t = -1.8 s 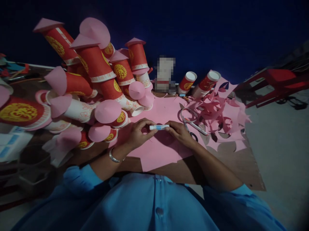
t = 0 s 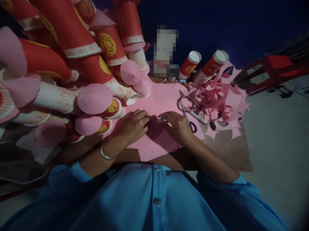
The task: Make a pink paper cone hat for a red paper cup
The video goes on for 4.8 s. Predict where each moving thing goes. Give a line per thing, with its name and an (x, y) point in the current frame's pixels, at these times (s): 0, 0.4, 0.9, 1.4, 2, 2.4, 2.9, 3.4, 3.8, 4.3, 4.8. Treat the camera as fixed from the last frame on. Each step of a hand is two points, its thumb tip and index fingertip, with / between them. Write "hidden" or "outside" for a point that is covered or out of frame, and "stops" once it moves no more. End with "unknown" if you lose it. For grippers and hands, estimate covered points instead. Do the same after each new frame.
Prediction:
white and blue glue stick: (161, 119) (165, 118) (172, 116) (160, 119) (166, 116) (169, 115) (173, 118) (162, 119) (167, 117) (189, 101) (152, 120)
left hand: (144, 123)/(149, 123) (146, 122)/(149, 123) (146, 122)/(149, 123) (142, 123)/(150, 122) (146, 122)/(149, 121) (146, 122)/(149, 121) (141, 123)/(149, 122) (144, 123)/(149, 122) (146, 122)/(150, 121) (151, 118)/(151, 115) (156, 120)/(152, 119)
right hand: (159, 120)/(158, 119) (162, 119)/(162, 119) (168, 116)/(168, 116) (157, 119)/(156, 119) (163, 117)/(162, 117) (165, 116)/(165, 116) (170, 119)/(169, 116) (159, 120)/(158, 119) (163, 118)/(162, 117) (197, 101)/(190, 97) (163, 117)/(156, 117)

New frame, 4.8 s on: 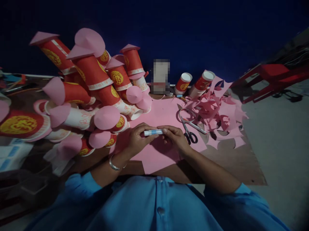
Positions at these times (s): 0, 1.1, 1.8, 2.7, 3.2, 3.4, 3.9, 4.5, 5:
white and blue glue stick: (154, 132) (154, 132) (178, 116) (180, 104) stops
small pink paper cone piece: hidden hidden hidden hidden hidden hidden (155, 134) (151, 129) (150, 126)
left hand: (157, 133)/(154, 131) (156, 132)/(152, 132) (153, 130)/(151, 125) (152, 133)/(154, 125) (152, 139)/(155, 125) (152, 140)/(155, 126) (153, 139)/(156, 126) (152, 133)/(151, 120) (151, 130)/(149, 118)
right hand: (162, 129)/(157, 129) (162, 130)/(160, 127) (178, 116)/(174, 111) (182, 108)/(180, 101) (161, 140)/(162, 128) (160, 139)/(160, 127) (158, 139)/(158, 130) (161, 104)/(156, 92) (156, 95)/(156, 84)

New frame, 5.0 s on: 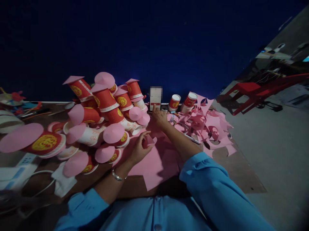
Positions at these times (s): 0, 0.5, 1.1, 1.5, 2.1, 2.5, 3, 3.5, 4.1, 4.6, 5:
small pink paper cone piece: (150, 140) (152, 139) (152, 141) (153, 145) (153, 148) (153, 147) (154, 148) (155, 148) (155, 150) (157, 144) (154, 144)
left hand: (151, 144)/(149, 133) (153, 144)/(148, 132) (154, 144)/(148, 133) (150, 139)/(149, 141) (150, 140)/(148, 143) (151, 141)/(148, 145) (154, 144)/(151, 148) (155, 144)/(152, 148) (156, 146)/(153, 148) (157, 148)/(156, 147) (150, 143)/(150, 143)
right hand: (153, 113)/(153, 104) (159, 133)/(156, 134) (158, 142)/(158, 141) (158, 142)/(160, 144) (157, 143)/(160, 147) (156, 144)/(159, 148) (155, 144)/(160, 147) (154, 145)/(160, 148) (155, 144)/(157, 148) (162, 138)/(164, 142) (160, 141)/(162, 145)

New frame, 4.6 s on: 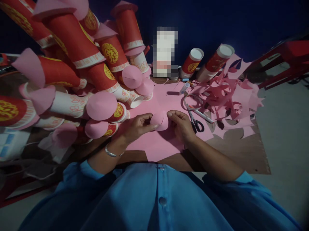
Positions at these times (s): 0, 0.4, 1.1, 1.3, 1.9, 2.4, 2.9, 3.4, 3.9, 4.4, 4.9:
small pink paper cone piece: (159, 121) (156, 120) (155, 125) (156, 122) (156, 126) (156, 125) (157, 123) (157, 123) (157, 122) stops
left hand: (160, 126)/(158, 123) (151, 118)/(151, 118) (155, 120)/(151, 123) (152, 117)/(150, 122) (157, 124)/(153, 125) (156, 121)/(153, 122) (158, 123)/(156, 121) (157, 122)/(156, 124) (157, 122)/(155, 122) (154, 120)/(152, 122) (154, 115)/(153, 119)
right hand: (167, 113)/(169, 119) (164, 117)/(166, 121) (160, 120)/(163, 124) (163, 118)/(165, 122) (158, 129)/(155, 126) (160, 125)/(160, 126) (162, 122)/(164, 124) (163, 123)/(165, 125) (163, 122)/(166, 125) (168, 114)/(166, 122) (172, 110)/(166, 120)

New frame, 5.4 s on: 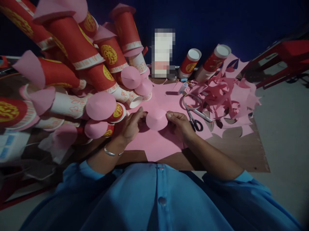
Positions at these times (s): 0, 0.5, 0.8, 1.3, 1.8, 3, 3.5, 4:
left hand: (144, 106)/(149, 119) (152, 117)/(148, 120) (155, 119)/(149, 124) (155, 119)/(149, 125) (150, 113)/(150, 117) (145, 106)/(148, 115) (153, 116)/(148, 121) (149, 113)/(148, 117)
right hand: (166, 114)/(167, 123) (163, 119)/(163, 122) (160, 126)/(159, 123) (160, 126)/(158, 124) (161, 124)/(160, 122) (166, 114)/(168, 121) (168, 112)/(167, 121) (166, 115)/(167, 121)

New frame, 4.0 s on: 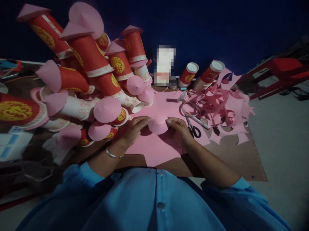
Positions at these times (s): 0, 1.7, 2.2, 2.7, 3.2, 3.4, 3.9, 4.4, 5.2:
small pink paper cone piece: (158, 124) (157, 123) (156, 124) (154, 120) (152, 119) (153, 118) (152, 118) (153, 117) (150, 115)
black-handled scissors: (191, 127) (191, 127) (191, 127) (191, 127) (191, 127) (191, 127) (191, 128) (190, 127) (171, 125)
right hand: (166, 120)/(168, 127) (166, 120)/(167, 126) (166, 121)/(165, 125) (167, 118)/(166, 121) (190, 125)/(188, 124) (197, 128)/(196, 126) (195, 132)/(192, 128) (191, 133)/(192, 127) (167, 134)/(166, 125)

